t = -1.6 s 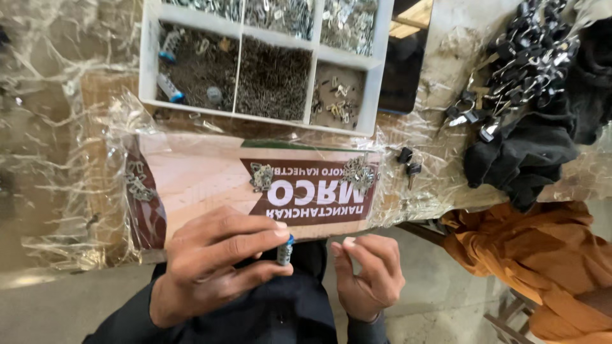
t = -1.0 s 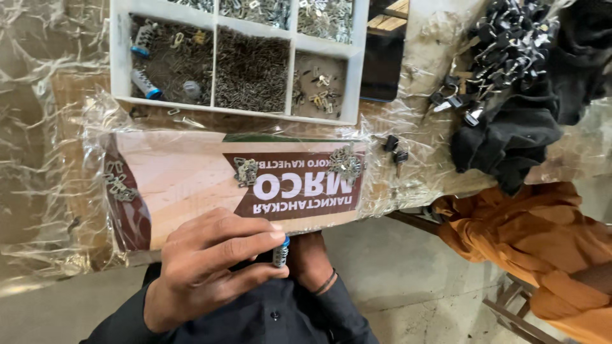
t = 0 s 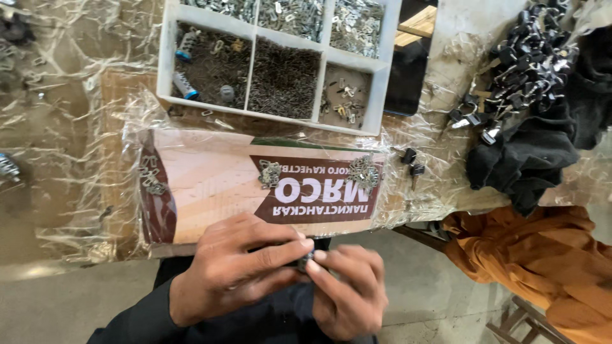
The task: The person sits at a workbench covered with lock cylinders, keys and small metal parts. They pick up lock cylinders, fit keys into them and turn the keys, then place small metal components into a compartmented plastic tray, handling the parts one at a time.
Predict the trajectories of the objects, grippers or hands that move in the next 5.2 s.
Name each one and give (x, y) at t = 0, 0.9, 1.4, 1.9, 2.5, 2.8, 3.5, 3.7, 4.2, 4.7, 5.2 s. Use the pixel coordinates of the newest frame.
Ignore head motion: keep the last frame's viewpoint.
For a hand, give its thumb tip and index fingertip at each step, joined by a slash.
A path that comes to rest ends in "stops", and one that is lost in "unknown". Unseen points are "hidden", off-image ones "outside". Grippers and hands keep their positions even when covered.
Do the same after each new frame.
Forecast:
blue-capped lock cylinder: (305, 261) (305, 256) (307, 256) (307, 261) (307, 259) (299, 247) (174, 234) (163, 237) (226, 239) (245, 243) (252, 242)
left hand: (296, 278)/(304, 245) (303, 281)/(305, 237) (304, 281)/(307, 238) (304, 286)/(305, 243) (300, 277)/(302, 241) (295, 265)/(294, 232) (191, 252)/(154, 215) (185, 255)/(138, 219) (235, 260)/(211, 222) (251, 267)/(234, 223) (259, 264)/(243, 222)
right hand: (315, 268)/(319, 267) (303, 243)/(333, 207) (306, 235)/(345, 192) (325, 273)/(345, 272) (319, 257)/(327, 261) (318, 245)/(321, 216) (231, 236)/(225, 201) (211, 223)/(194, 178) (281, 244)/(284, 237) (263, 256)/(281, 247) (272, 246)/(276, 243)

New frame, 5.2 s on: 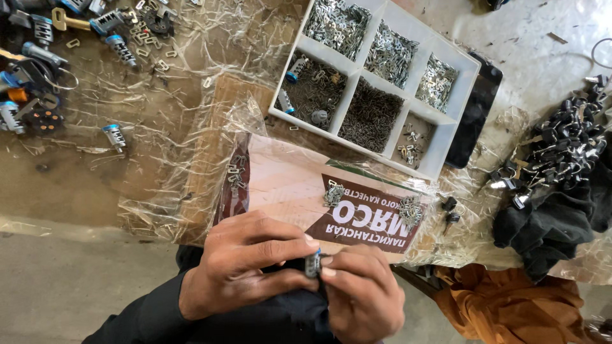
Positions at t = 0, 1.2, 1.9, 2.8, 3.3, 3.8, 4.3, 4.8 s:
blue-capped lock cylinder: (313, 264) (328, 250) hidden hidden hidden hidden hidden hidden
pair of black-headed keys: (450, 212) (381, 264) (390, 284) hidden hidden hidden hidden hidden
pair of black-headed keys: (501, 179) (501, 179) (501, 179) (501, 179) (501, 179) (524, 175) (484, 223) (447, 207)
left hand: (312, 285)/(312, 244) (317, 243)/(330, 231) (351, 235)/(364, 224) (309, 239)/(304, 220) (278, 222)/(275, 196) (304, 224)/(304, 204) (303, 115)/(321, 98) (325, 111)/(332, 103)
right hand: (317, 270)/(328, 268) (374, 267)/(387, 264) (364, 267)/(375, 262) (382, 230)/(382, 224) (458, 185)/(494, 164) (509, 167)/(520, 167) (464, 220)/(478, 207) (449, 200)/(463, 197)

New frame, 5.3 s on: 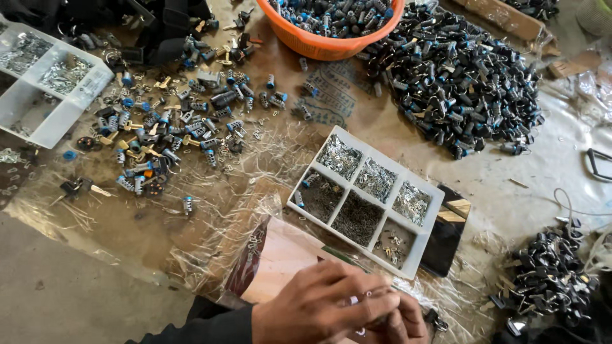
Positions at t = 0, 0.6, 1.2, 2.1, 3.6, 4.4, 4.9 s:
grey lock cylinder with blue cap: hidden (368, 287) (364, 263) (359, 226) (357, 233) (357, 230) (357, 228)
left hand: (366, 325)/(386, 302) (359, 295)/(378, 269) (358, 245)/(367, 214) (355, 240)/(359, 211) (352, 245)/(359, 222) (355, 238)/(356, 213) (352, 242)/(352, 213)
right hand: (395, 313)/(390, 294) (380, 292)/(380, 269) (369, 228)/(376, 218) (369, 233)/(370, 228) (367, 243)/(368, 239) (365, 211)/(367, 207) (370, 226)/(369, 229)

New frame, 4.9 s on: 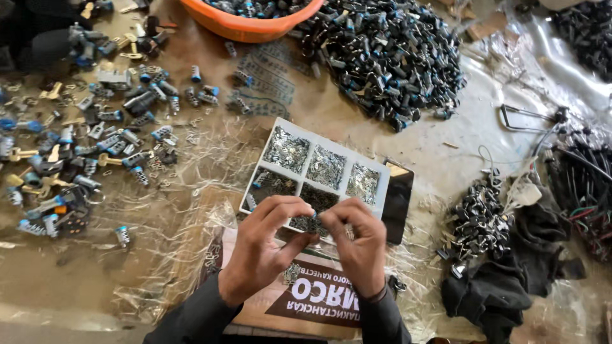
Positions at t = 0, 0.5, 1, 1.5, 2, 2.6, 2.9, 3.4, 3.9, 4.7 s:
right hand: (326, 216)/(325, 218) (320, 223)/(320, 221) (324, 224)/(321, 224) (323, 223)/(324, 224) (325, 227)/(322, 228) (316, 232)/(321, 229) (321, 212)/(324, 203) (317, 203)/(318, 195) (323, 218)/(324, 209) (320, 209)/(324, 200)

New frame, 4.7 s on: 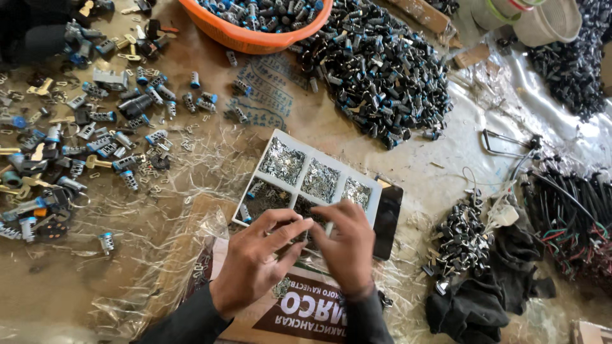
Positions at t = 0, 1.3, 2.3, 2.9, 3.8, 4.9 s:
grey lock cylinder with blue cap: hidden (305, 235) (306, 234) (305, 237) outside outside
left hand: (300, 247)/(309, 221) (304, 248)/(306, 220) (305, 248)/(306, 218) (306, 250)/(305, 222) outside outside
right hand: (311, 224)/(316, 214) (314, 233)/(311, 230) (323, 231)/(320, 238) (308, 241)/(314, 240) outside/(312, 342) outside

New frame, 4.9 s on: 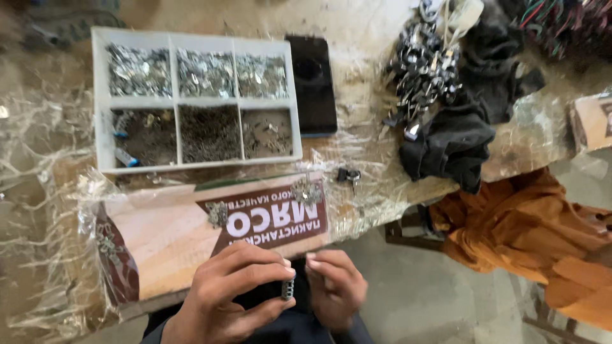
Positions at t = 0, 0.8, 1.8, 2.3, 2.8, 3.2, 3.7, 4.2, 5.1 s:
grey lock cylinder with blue cap: (288, 288) (276, 267) (225, 268) (257, 270) (253, 267) (253, 269) (194, 286) (65, 306) (188, 280)
left hand: (286, 300)/(286, 269) (275, 283)/(275, 247) (233, 282)/(217, 250) (258, 287)/(249, 255) (258, 286)/(247, 252) (256, 285)/(245, 252) (201, 303)/(180, 272) (91, 312)/(37, 295) (199, 296)/(177, 261)
right hand: (310, 261)/(315, 258) (289, 264)/(291, 258) (264, 275)/(259, 257) (270, 275)/(283, 270) (278, 269)/(282, 266) (268, 269)/(279, 267) (216, 290)/(214, 261) (172, 286)/(166, 239) (213, 273)/(210, 269)

